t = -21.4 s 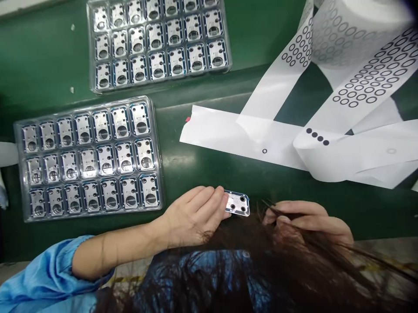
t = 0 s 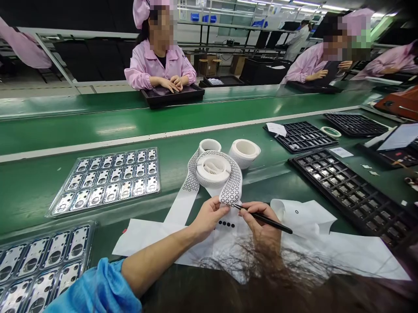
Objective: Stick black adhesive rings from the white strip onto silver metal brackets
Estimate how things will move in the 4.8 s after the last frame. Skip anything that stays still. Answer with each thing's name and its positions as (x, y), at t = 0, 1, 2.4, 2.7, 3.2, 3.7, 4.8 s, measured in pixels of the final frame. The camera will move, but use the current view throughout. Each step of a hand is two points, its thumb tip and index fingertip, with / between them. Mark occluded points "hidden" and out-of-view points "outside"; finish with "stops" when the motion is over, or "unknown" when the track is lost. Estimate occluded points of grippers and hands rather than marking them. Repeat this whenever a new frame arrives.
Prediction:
black tweezers: (265, 219) (265, 220) (266, 223) (266, 224) (267, 226) (266, 224) (254, 212)
left hand: (236, 207)/(235, 202) (237, 209)/(234, 208) (237, 209)/(237, 208) (237, 209)/(237, 209) (237, 208)/(236, 208) (237, 208)/(235, 209) (227, 210)/(229, 209)
right hand: (241, 210)/(247, 213) (242, 210)/(248, 213) (242, 213)/(248, 217) (242, 213)/(248, 218) (243, 215)/(249, 219) (243, 213)/(249, 218) (235, 207)/(239, 208)

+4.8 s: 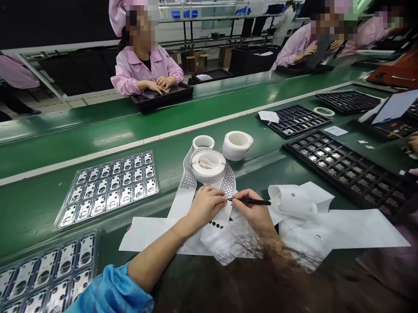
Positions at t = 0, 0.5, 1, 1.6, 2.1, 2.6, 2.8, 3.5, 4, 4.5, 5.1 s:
black tweezers: (251, 201) (247, 199) (247, 198) (247, 198) (262, 197) (256, 196) (256, 196) stops
right hand: (232, 199)/(236, 199) (232, 196)/(238, 199) (232, 196)/(237, 200) (231, 195)/(236, 199) (242, 190)/(246, 193) (239, 192)/(243, 195) stops

